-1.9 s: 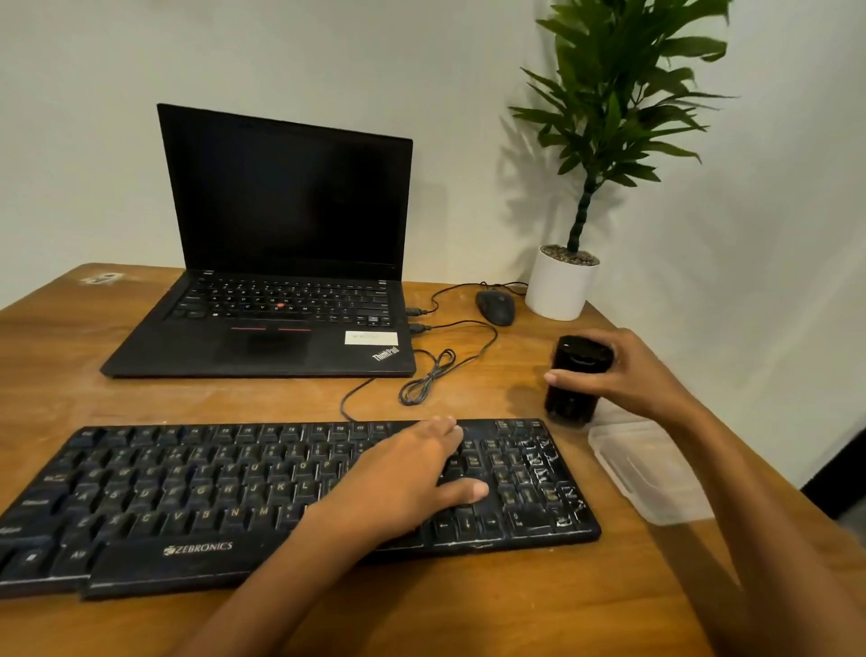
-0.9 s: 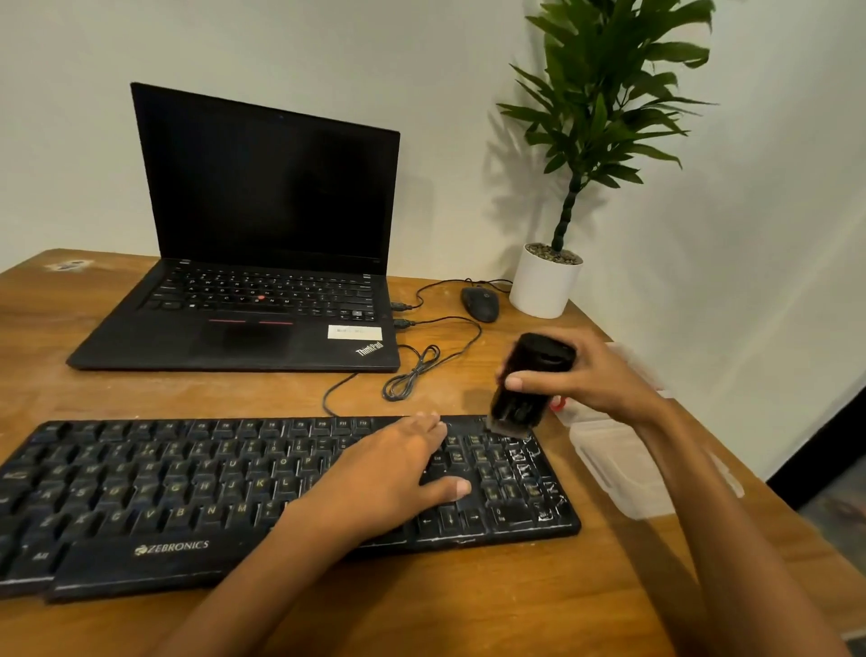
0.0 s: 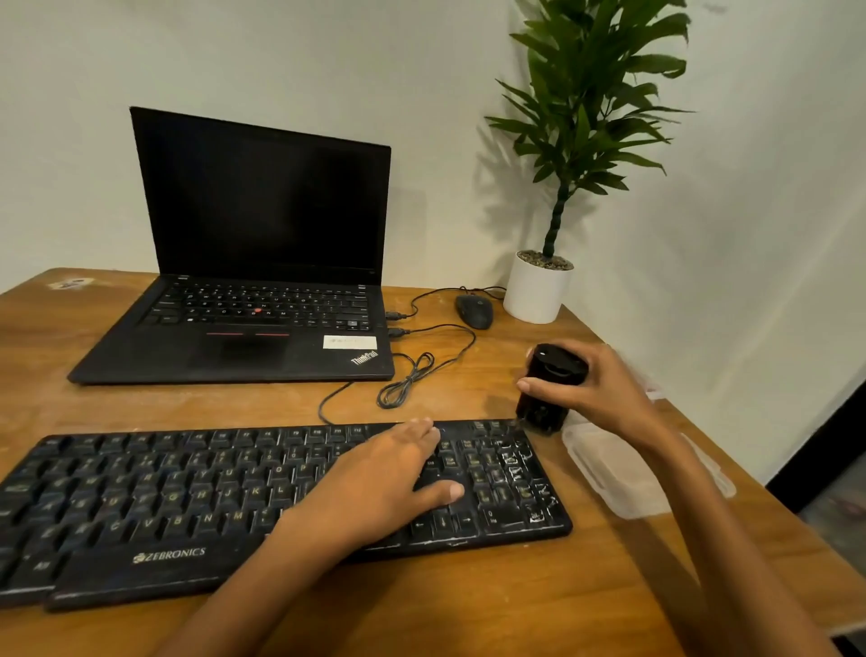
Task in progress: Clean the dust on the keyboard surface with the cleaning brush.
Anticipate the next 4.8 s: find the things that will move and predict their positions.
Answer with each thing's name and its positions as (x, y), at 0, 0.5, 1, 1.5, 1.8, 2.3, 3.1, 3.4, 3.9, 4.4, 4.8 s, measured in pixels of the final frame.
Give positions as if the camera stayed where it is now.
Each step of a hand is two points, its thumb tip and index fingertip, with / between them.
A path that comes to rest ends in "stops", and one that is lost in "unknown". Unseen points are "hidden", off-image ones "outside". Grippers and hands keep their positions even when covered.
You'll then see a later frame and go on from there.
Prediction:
black cleaning brush: (549, 387) (561, 409) (547, 399) (528, 401) (511, 396) (525, 396) (517, 432) (524, 414) (529, 437) (508, 405) (513, 428)
left hand: (464, 482)/(447, 411) (491, 514)/(463, 424) (492, 513)/(464, 423) (491, 512)/(462, 423) (491, 512)/(462, 425) (491, 512)/(462, 425) (483, 523)/(462, 433) stops
right hand: (520, 388)/(526, 367) (525, 412)/(533, 391) (520, 395)/(523, 382) (507, 397)/(503, 381) (487, 388)/(491, 373) (493, 390)/(502, 375) (486, 438)/(487, 415) (485, 415)/(492, 395) (506, 432)/(501, 414) (482, 405)/(481, 384) (486, 431)/(484, 403)

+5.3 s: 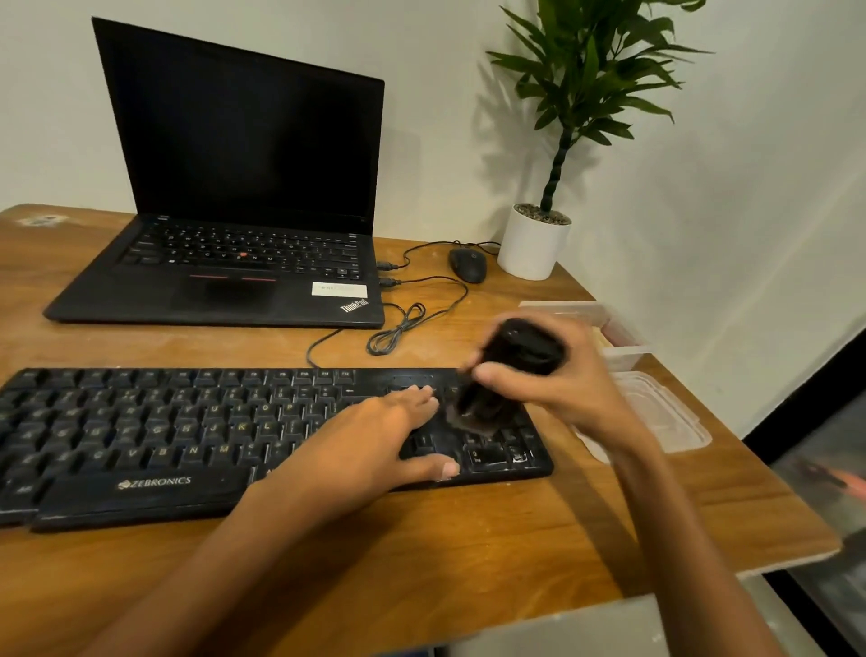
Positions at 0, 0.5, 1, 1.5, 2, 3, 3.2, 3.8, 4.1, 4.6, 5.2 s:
black cleaning brush: (506, 375) (494, 371) (547, 368) (518, 399) (537, 417) (572, 430) (536, 423) (517, 412) (523, 402) (559, 418) (501, 372)
left hand: (466, 465)/(451, 383) (462, 462)/(449, 381) (462, 464)/(450, 381) (462, 465)/(450, 382) (463, 466)/(451, 382) (463, 466)/(451, 382) (463, 467)/(451, 384) (453, 504)/(453, 384) stops
right hand: (479, 375)/(478, 348) (473, 379)/(472, 354) (521, 362)/(520, 345) (497, 389)/(496, 371) (505, 428)/(497, 405) (547, 427)/(537, 404) (498, 427)/(493, 403) (489, 405)/(488, 384) (494, 390)/(499, 376) (531, 415)/(527, 395) (469, 367)/(477, 348)

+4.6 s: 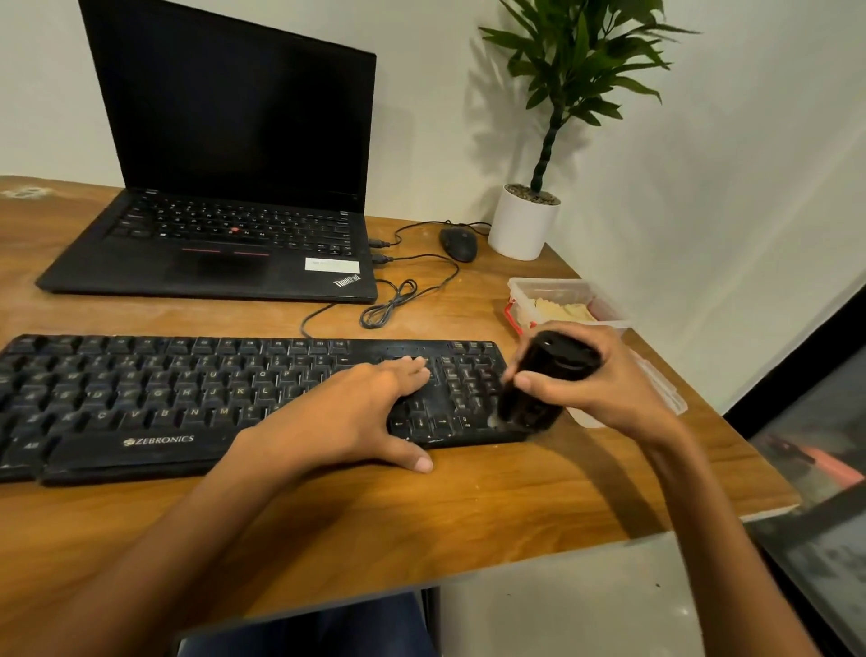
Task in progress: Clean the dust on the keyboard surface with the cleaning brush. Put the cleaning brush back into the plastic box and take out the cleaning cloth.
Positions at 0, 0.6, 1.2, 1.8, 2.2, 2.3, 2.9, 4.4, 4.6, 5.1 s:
black cleaning brush: (544, 381) (490, 339) (454, 302) (341, 245) (344, 253) (343, 254) (335, 267) (692, 422) (684, 448) (666, 450)
left hand: (440, 465)/(443, 355) (439, 466)/(443, 356) (439, 391)/(437, 324) (328, 248)/(338, 242) (321, 249)/(335, 249) (321, 248)/(334, 247) (335, 265)/(330, 260) (668, 394)/(656, 400) (664, 415)/(650, 413) (661, 421)/(647, 406)
right hand: (518, 378)/(514, 361) (460, 334)/(468, 317) (439, 272)/(451, 270) (401, 215)/(361, 210) (409, 230)/(364, 221) (409, 234)/(364, 223) (385, 237)/(344, 232) (704, 374)/(707, 391) (683, 392)/(701, 418) (690, 402)/(690, 420)

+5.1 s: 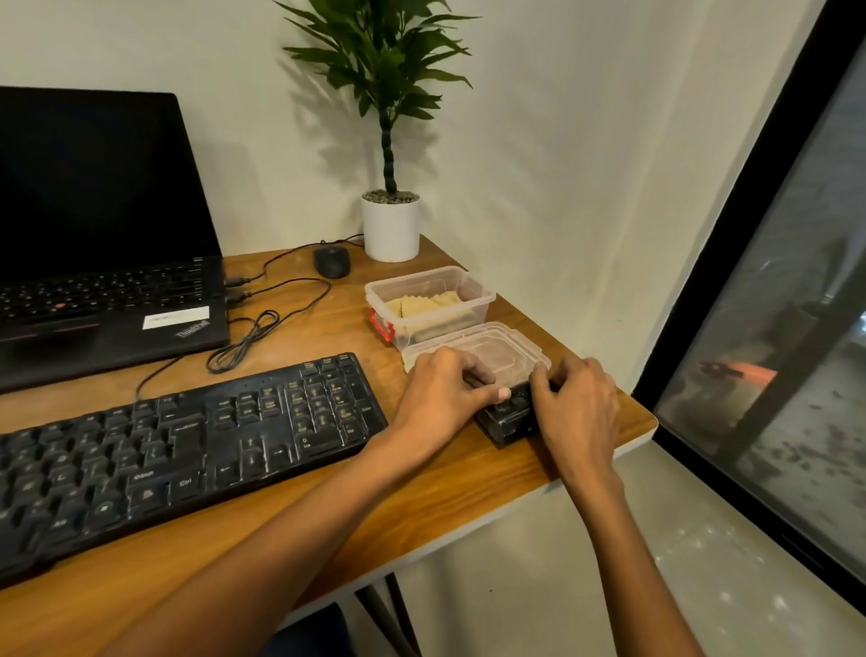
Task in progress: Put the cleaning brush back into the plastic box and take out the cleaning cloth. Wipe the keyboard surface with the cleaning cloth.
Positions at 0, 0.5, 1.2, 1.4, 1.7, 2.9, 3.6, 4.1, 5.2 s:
yellow cleaning cloth: (424, 305) (424, 305) (424, 305) (427, 306) (427, 304) (167, 340) (53, 488) (43, 478) (88, 450)
left hand: (508, 387)/(497, 375) (475, 359)/(465, 353) (427, 311)/(417, 303) (422, 316)/(420, 308) (424, 308)/(421, 305) (66, 286)/(75, 303) outside outside outside
right hand: (541, 360)/(550, 377) (539, 342)/(550, 362) (448, 278)/(447, 279) (439, 296)/(450, 281) (431, 300)/(441, 296) (222, 299)/(235, 300) (161, 497)/(158, 448) (171, 423)/(180, 419) (116, 346)/(110, 348)

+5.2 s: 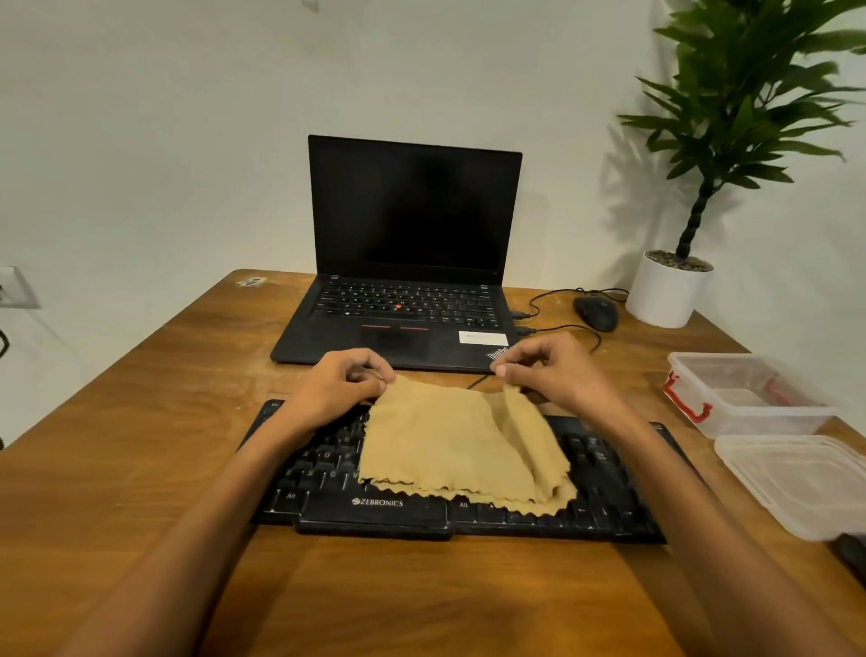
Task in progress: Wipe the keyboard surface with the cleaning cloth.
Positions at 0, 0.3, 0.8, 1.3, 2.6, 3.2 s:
yellow cleaning cloth: (460, 444) (428, 440) (416, 434) (411, 441) (434, 437) (415, 434)
left hand: (385, 383)/(393, 380) (367, 373)/(394, 386) (386, 396)/(390, 380) (362, 453)/(400, 427) (434, 447)/(411, 379) (403, 410)/(394, 398)
right hand: (495, 365)/(489, 365) (414, 358)/(407, 358) (416, 360)/(408, 352) (462, 465)/(433, 444) (463, 399)/(482, 425) (409, 465)/(402, 419)

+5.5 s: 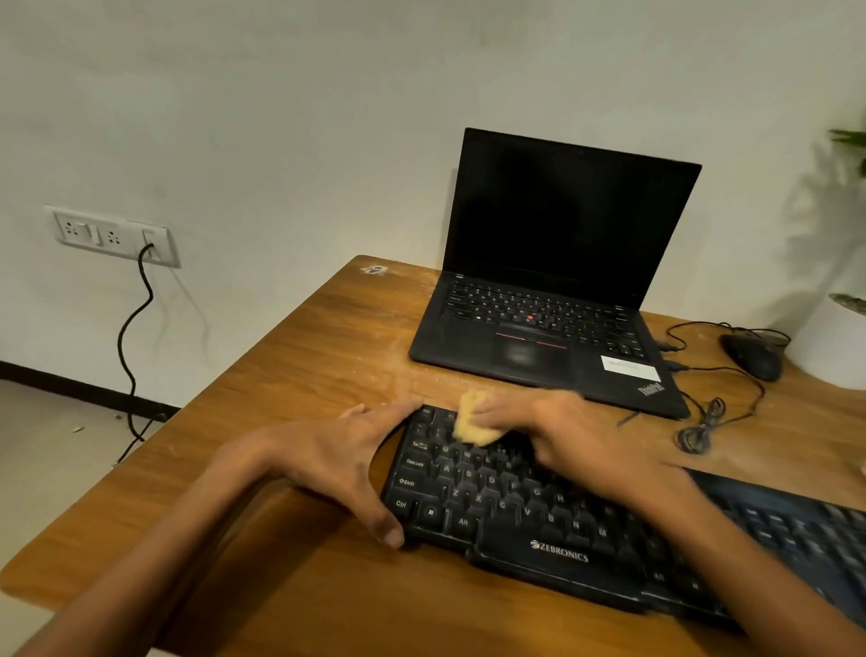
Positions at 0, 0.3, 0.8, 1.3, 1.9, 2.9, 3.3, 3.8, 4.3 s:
yellow cleaning cloth: (479, 419) (450, 420) (451, 424) (506, 439) (529, 455) (397, 492) (417, 513) (489, 497) (556, 508)
left hand: (405, 538)/(435, 397) (411, 544)/(446, 392) (421, 500)/(441, 398) (438, 436)/(462, 409) (422, 437)/(452, 413) (417, 453)/(454, 424) (421, 449)/(454, 421) (466, 464)/(492, 427) (460, 465)/(487, 427)
right hand: (514, 429)/(467, 407) (489, 430)/(435, 408) (498, 447)/(441, 417) (541, 457)/(481, 428) (560, 453)/(500, 435) (457, 504)/(380, 489) (473, 528)/(400, 514) (537, 504)/(466, 486) (599, 503)/(523, 491)

